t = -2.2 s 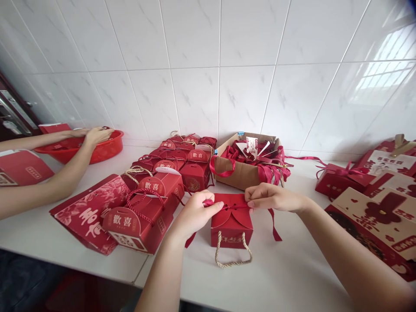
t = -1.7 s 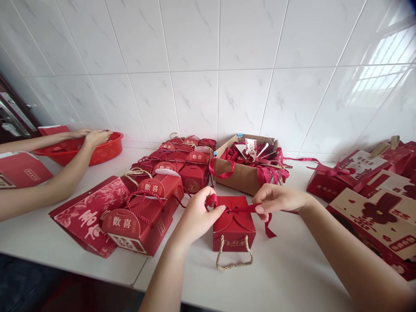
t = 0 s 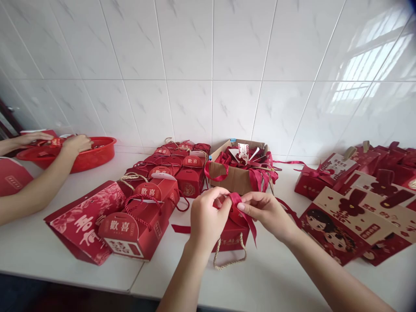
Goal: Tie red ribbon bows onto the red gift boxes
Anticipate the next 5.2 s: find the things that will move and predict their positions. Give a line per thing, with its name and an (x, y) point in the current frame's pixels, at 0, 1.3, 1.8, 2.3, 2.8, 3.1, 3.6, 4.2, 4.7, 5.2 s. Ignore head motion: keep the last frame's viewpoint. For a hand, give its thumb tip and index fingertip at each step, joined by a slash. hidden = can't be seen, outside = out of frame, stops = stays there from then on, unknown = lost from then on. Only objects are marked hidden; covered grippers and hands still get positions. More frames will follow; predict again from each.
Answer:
small red gift box with rope handle: (234, 234) (234, 234) (231, 230) (231, 235) (240, 238) (243, 237) (233, 240) (227, 245) (225, 247) (222, 250)
red satin bow ribbon: (237, 206) (235, 206) (237, 207) (230, 207) (232, 201) (234, 206) (233, 207) (231, 214) (232, 214) (230, 218)
left hand: (229, 197)/(231, 198) (223, 204)/(206, 217) (222, 209)/(202, 212) (218, 211)/(210, 211) (239, 203)/(242, 196) (234, 186)/(231, 173) (230, 209)/(228, 212) (227, 216)/(230, 216) (226, 213)/(231, 213) (224, 219)/(227, 219)
right hand: (239, 207)/(238, 207) (237, 205)/(239, 210) (238, 204)/(241, 209) (233, 205)/(236, 210) (232, 215)/(233, 218) (232, 209)/(232, 221) (234, 206)/(242, 205) (232, 218)/(228, 218) (233, 215)/(232, 228) (234, 215)/(234, 229)

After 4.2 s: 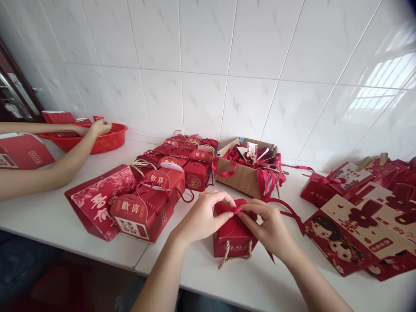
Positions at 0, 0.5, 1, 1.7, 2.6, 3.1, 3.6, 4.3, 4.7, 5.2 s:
red satin bow ribbon: (237, 209) (237, 209) (236, 213) (238, 214) (235, 214) (233, 222) (230, 226) (227, 226) (228, 224) (228, 222)
left hand: (233, 210)/(235, 211) (232, 207)/(237, 208) (229, 213)/(232, 213) (229, 214)/(236, 214) (227, 213)/(233, 213) (223, 206)/(229, 209) (216, 214)/(224, 212) (216, 218)/(224, 226) (221, 213)/(219, 219) (220, 217)/(223, 221)
right hand: (238, 213)/(233, 213) (239, 210)/(236, 223) (240, 210)/(239, 224) (250, 212)/(246, 208) (247, 215)/(236, 212) (251, 226)/(228, 233) stops

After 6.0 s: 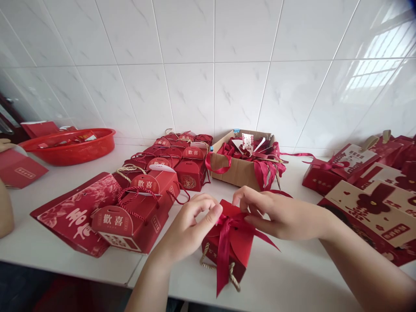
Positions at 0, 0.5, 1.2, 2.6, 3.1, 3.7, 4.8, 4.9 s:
small red gift box with rope handle: (229, 242) (234, 242) (234, 241) (239, 241) (239, 241) (238, 245) (292, 237) (298, 224)
red satin bow ribbon: (228, 223) (234, 217) (233, 219) (235, 222) (238, 222) (232, 224) (289, 217) (294, 206)
left hand: (221, 207)/(214, 225) (231, 212)/(213, 223) (231, 215)/(226, 221) (237, 220)/(224, 222) (232, 202)/(229, 220) (229, 199)/(225, 216) (233, 200)/(230, 206) (233, 206)/(227, 208)
right hand: (252, 220)/(236, 211) (247, 205)/(237, 197) (247, 206)/(241, 199) (247, 204)/(264, 210) (248, 198)/(243, 196) (240, 225)/(242, 229) (303, 217)/(301, 221) (310, 205)/(307, 208)

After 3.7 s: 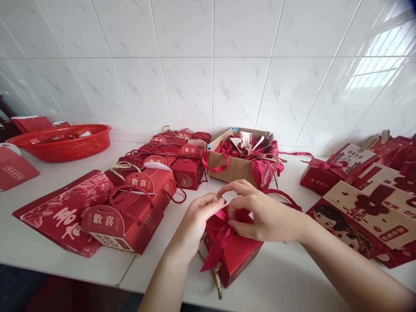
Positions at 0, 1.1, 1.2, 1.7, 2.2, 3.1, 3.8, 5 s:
small red gift box with rope handle: (233, 247) (298, 246) (303, 231) (330, 192) (331, 195) stops
red satin bow ribbon: (228, 225) (285, 216) (290, 205) (320, 173) (330, 170) stops
red satin ribbon length: (286, 197) hidden hidden hidden (283, 182) (237, 257) (230, 286) (262, 195)
left hand: (225, 199)/(220, 217) (230, 200)/(227, 206) (229, 207)/(224, 209) (219, 224)/(213, 223) (221, 238)/(221, 237) (222, 247)/(225, 231) (222, 247)/(226, 229) (220, 243)/(226, 227)
right hand: (236, 227)/(238, 231) (300, 218)/(299, 222) (308, 206)/(304, 209) (323, 170)/(325, 166) (273, 199)/(270, 188) outside/(234, 303) outside (277, 151)/(278, 154)

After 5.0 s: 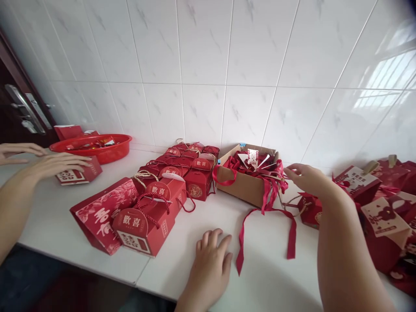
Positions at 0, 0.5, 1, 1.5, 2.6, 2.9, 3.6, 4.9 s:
tan handle strap: hidden (270, 174) (275, 261) (245, 298) (219, 219) (212, 254) (216, 225) (202, 245)
left hand: (227, 252)/(234, 238) (229, 252)/(235, 240) (202, 184)/(207, 180) (242, 230)/(246, 241) (218, 214)/(224, 218) (223, 213)/(225, 218) (214, 202)/(214, 205) (147, 201)/(143, 190)
right hand: (282, 170)/(283, 172) (278, 176)/(283, 179) (279, 204)/(278, 212) (257, 245)/(252, 255) (224, 219)/(224, 225) (226, 220)/(226, 222) (220, 212)/(219, 210) (213, 219)/(216, 218)

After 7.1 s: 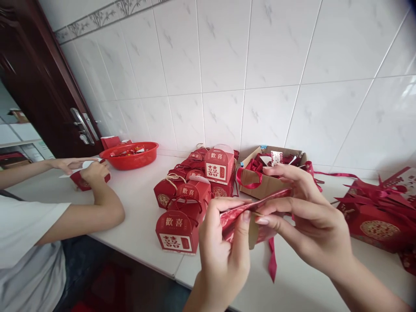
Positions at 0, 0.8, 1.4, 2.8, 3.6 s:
tan handle strap: (254, 231) (257, 211) (258, 208) (249, 253) (253, 255)
red floral gift bag: (250, 221) (264, 224) (279, 221) (281, 241) (285, 240)
left hand: (247, 218)/(247, 208) (266, 221)/(240, 192) (254, 220)/(254, 218) (258, 236)/(262, 235) (262, 237)/(266, 236)
right hand: (264, 214)/(261, 216) (260, 198)/(273, 200) (272, 191)/(285, 189) (272, 252)/(293, 255) (276, 244)/(295, 250)

